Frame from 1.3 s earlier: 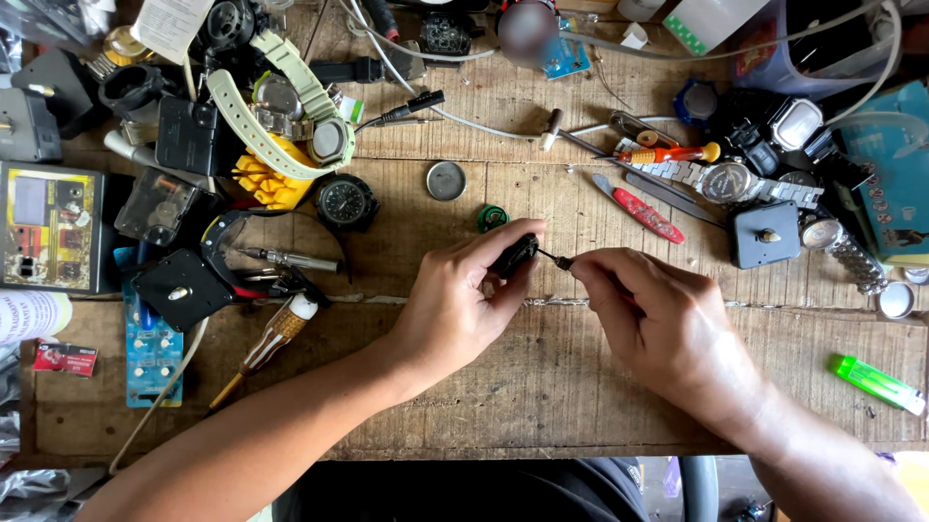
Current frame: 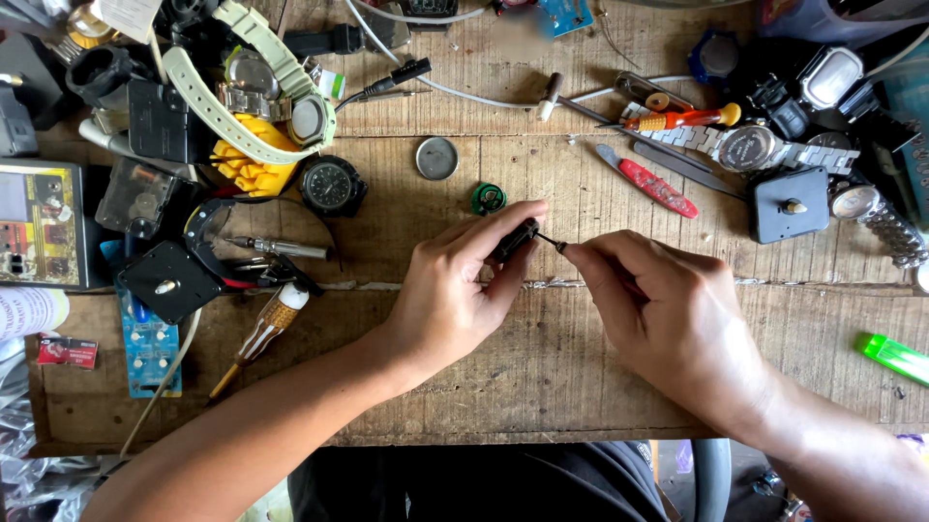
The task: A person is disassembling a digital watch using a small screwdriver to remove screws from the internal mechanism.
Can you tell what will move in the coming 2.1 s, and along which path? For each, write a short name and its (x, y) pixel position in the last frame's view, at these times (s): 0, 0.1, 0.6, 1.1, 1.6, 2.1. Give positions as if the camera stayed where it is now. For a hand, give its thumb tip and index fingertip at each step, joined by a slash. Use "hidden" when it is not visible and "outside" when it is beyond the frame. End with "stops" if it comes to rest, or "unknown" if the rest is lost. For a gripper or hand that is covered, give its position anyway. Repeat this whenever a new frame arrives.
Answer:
black round watch case: (514, 241) (513, 236) (487, 207) (479, 208) (485, 217) (489, 217)
small red precision screwdriver: (601, 265) (604, 263) (691, 190) (690, 180) (678, 185) (671, 185)
left hand: (536, 251)/(543, 202) (535, 248)/(541, 198) (509, 227)/(500, 188) (497, 227)/(506, 163) (504, 241)/(510, 201) (506, 240)/(524, 181)
right hand: (574, 262)/(587, 263) (573, 264)/(582, 247) (644, 195)/(653, 170) (681, 172)/(652, 184) (667, 174)/(644, 182) (661, 176)/(641, 180)

